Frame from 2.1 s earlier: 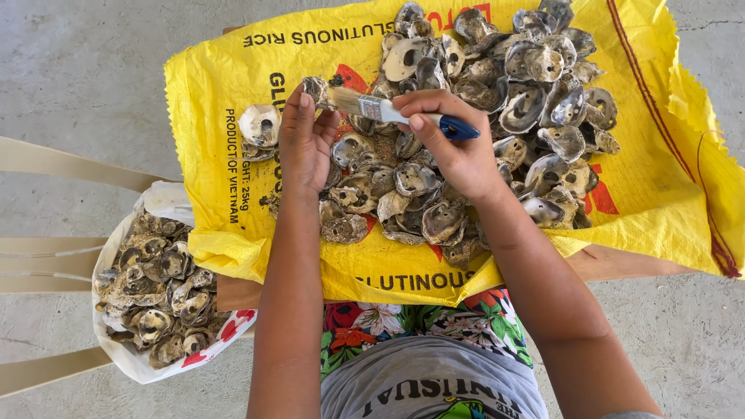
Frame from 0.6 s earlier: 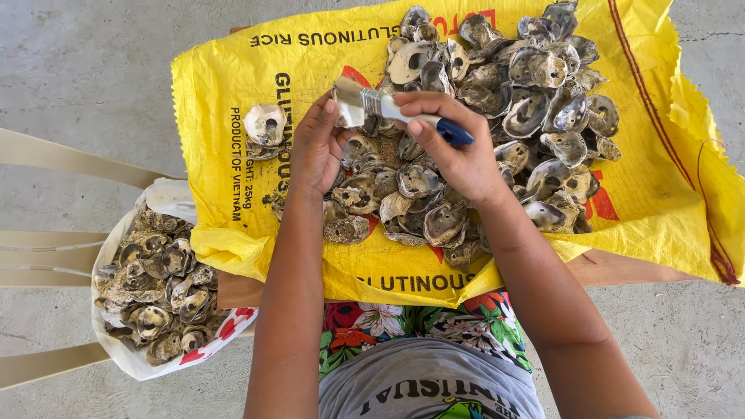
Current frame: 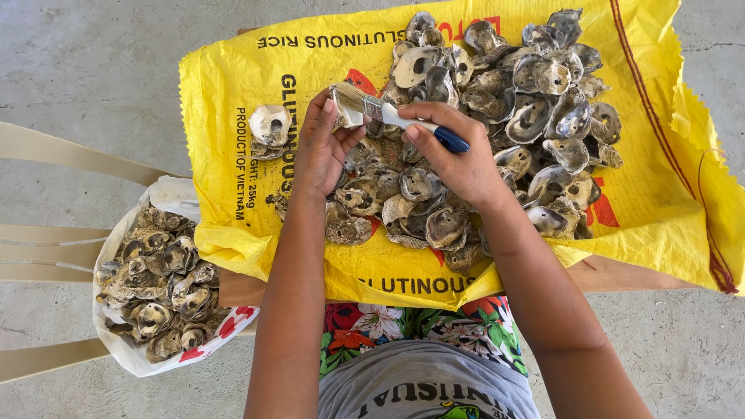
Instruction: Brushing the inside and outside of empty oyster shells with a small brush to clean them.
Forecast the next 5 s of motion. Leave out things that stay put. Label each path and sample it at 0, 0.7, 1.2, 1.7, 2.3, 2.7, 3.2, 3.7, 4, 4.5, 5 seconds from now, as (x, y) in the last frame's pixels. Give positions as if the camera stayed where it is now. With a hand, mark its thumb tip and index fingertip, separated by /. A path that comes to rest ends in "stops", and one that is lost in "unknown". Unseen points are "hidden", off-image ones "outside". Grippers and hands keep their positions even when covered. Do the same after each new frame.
small paintbrush with blue handle: (399, 118) (402, 116) (409, 119) (414, 114) (448, 86) (442, 100) (441, 105) (434, 107) (431, 108) (427, 112) (435, 109)
oyster shell with white interior: (347, 107) (344, 104) (46, 224) (157, 312) stops
small gray oyster shell: (420, 184) (420, 184) (420, 184) (420, 184) (420, 184) (420, 184) (423, 189) (370, 112) (363, 111) stops
left hand: (329, 102)/(336, 87) (323, 100)/(336, 84) (48, 259)/(20, 219) (111, 250)/(37, 262) (372, 130)/(357, 108) (416, 151)/(414, 140) (418, 187)/(407, 175) (355, 106)/(351, 113) (344, 98)/(345, 103) (344, 99)/(355, 99) (337, 98)/(353, 91)
right hand: (408, 129)/(404, 111) (417, 125)/(409, 113) (428, 125)/(419, 114) (430, 118)/(422, 108) (459, 97)/(450, 84) (453, 100)/(441, 99) (452, 103)/(440, 104) (446, 106)/(433, 109) (441, 111)/(428, 112) (436, 114)/(423, 114) (452, 107)/(436, 113)

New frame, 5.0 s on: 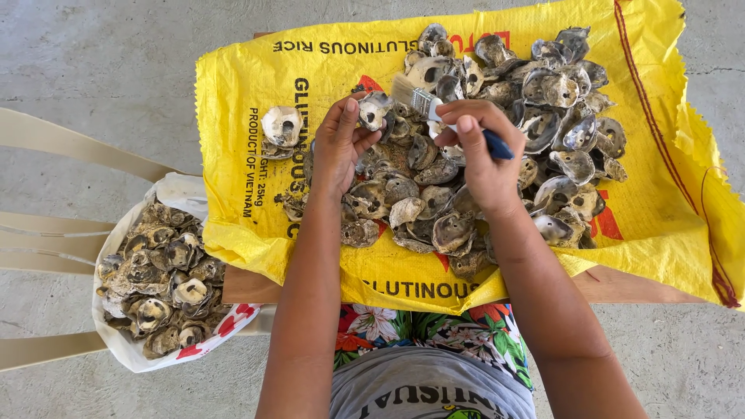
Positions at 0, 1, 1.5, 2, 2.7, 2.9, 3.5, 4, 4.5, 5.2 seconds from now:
small paintbrush with blue handle: (448, 115) (440, 123) (448, 120) (451, 114) (445, 118) (434, 121) (436, 123) (442, 119) (441, 120) (448, 113)
left hand: (351, 102)/(366, 96) (354, 102)/(371, 108) (351, 99)/(368, 106) (365, 109)/(375, 105) (361, 106)/(364, 88) (366, 107)/(368, 87) (365, 107)/(370, 88) (363, 104)/(365, 87) (356, 102)/(361, 85) (357, 104)/(362, 87)
right hand: (465, 114)/(449, 119) (463, 116)/(446, 122) (477, 111)/(457, 120) (472, 111)/(455, 117) (458, 111)/(444, 117) (453, 117)/(438, 121) (456, 117)/(439, 121) (448, 116)/(439, 121) (449, 116)/(440, 121) (460, 111)/(448, 115)

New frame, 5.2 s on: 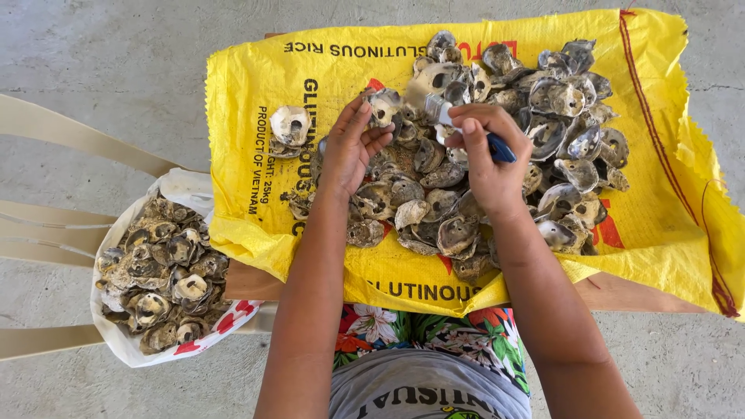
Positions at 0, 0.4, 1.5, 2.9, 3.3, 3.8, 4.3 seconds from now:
small paintbrush with blue handle: (458, 120) (452, 125) (461, 119) (453, 122) (456, 127) (450, 130) (439, 135)
small gray oyster shell: (383, 107) (384, 108) (387, 117) (378, 120) (381, 124) (374, 121) (374, 115)
left hand: (366, 109)/(372, 93) (369, 108)/(373, 93) (394, 136)/(384, 99) (394, 139)/(375, 87) (391, 141)/(377, 87) (388, 136)/(385, 91) (393, 133)/(375, 93)
right hand: (470, 118)/(457, 121) (459, 122)/(449, 128) (487, 115)/(466, 122) (486, 113)/(463, 123) (496, 118)/(469, 128) (480, 118)/(457, 128) (467, 122)/(447, 135)

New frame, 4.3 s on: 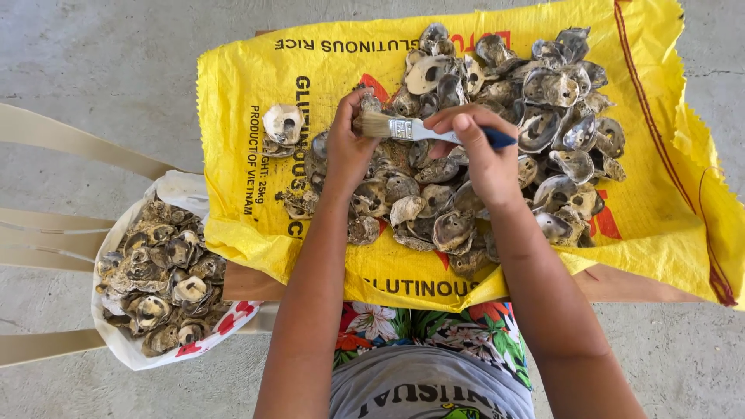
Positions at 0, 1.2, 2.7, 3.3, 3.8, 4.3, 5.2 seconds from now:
small paintbrush with blue handle: (433, 130) (449, 115) (448, 112) (442, 114) (445, 112) (439, 119) (453, 110)
small gray oyster shell: (368, 112) (349, 106) (366, 116) (359, 113) (360, 106) (361, 105) (371, 102)
left hand: (387, 129)/(369, 89) (356, 110)/(332, 91) (383, 125)/(366, 102) (377, 120)/(357, 100) (370, 111)/(353, 94) (363, 110)/(349, 93) (364, 108)/(376, 107)
right hand: (460, 117)/(441, 130) (473, 106)/(454, 115) (462, 110)/(447, 115) (451, 113)/(438, 119) (466, 110)/(447, 116) (460, 111)/(441, 119) (469, 110)/(453, 114)

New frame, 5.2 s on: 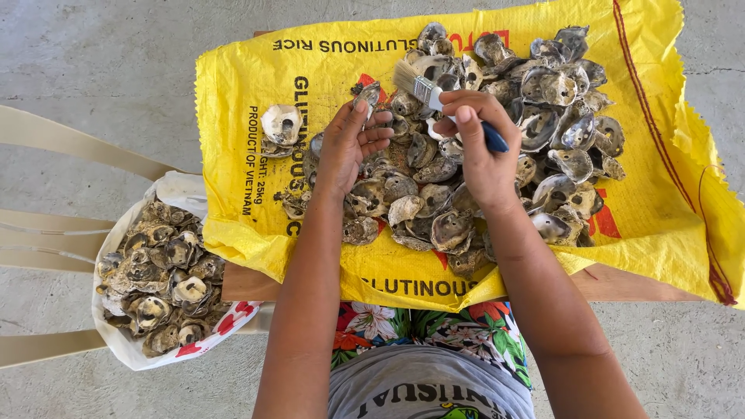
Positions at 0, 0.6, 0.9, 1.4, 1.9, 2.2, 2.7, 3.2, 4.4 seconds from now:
small paintbrush with blue handle: (449, 106) (439, 113) (446, 111) (448, 114) (447, 117) (448, 115) (443, 115) (440, 118) (440, 108)
small gray oyster shell: (368, 99) (367, 103) (330, 88) (49, 235) (185, 272) stops
white oyster shell with dark spot: (281, 125) (281, 125) (281, 125) (281, 125) (281, 125) (281, 125) (300, 89) (372, 92) (377, 101)
left hand: (360, 105)/(373, 104) (351, 102)/(370, 107) (321, 98)/(335, 92) (80, 233)/(38, 230) (125, 192)/(89, 177) (255, 105)/(246, 92) (297, 92)/(291, 82) (370, 102)/(356, 82) (397, 126)/(366, 70)
right hand: (466, 106)/(449, 110) (458, 115)/(439, 118) (458, 109)/(444, 115) (453, 111)/(444, 118) (454, 111)/(444, 120) (453, 110)/(443, 117) (444, 116)/(437, 121) (440, 121)/(434, 123) (453, 114)/(439, 114)

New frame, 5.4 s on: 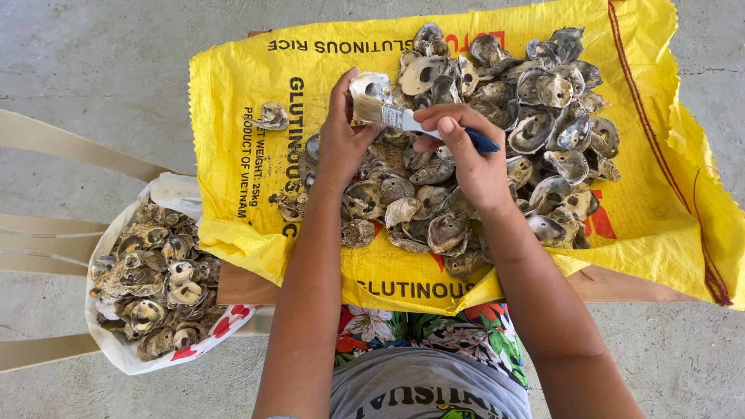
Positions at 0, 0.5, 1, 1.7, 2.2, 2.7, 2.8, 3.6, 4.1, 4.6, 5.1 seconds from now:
small paintbrush with blue handle: (421, 122) (423, 122) (420, 120) (431, 114) (424, 120) (430, 121) (424, 119) (423, 118) (426, 110) (412, 132) (436, 113)
right hand: (447, 120)/(429, 126) (441, 120)/(427, 124) (429, 125)/(419, 130) (434, 115)/(426, 119) (422, 127)/(421, 126) (421, 126)/(422, 124) (419, 130)/(419, 127) (418, 130)/(416, 128) (438, 124)/(426, 121) (426, 134)/(413, 137) (428, 119)/(427, 115)

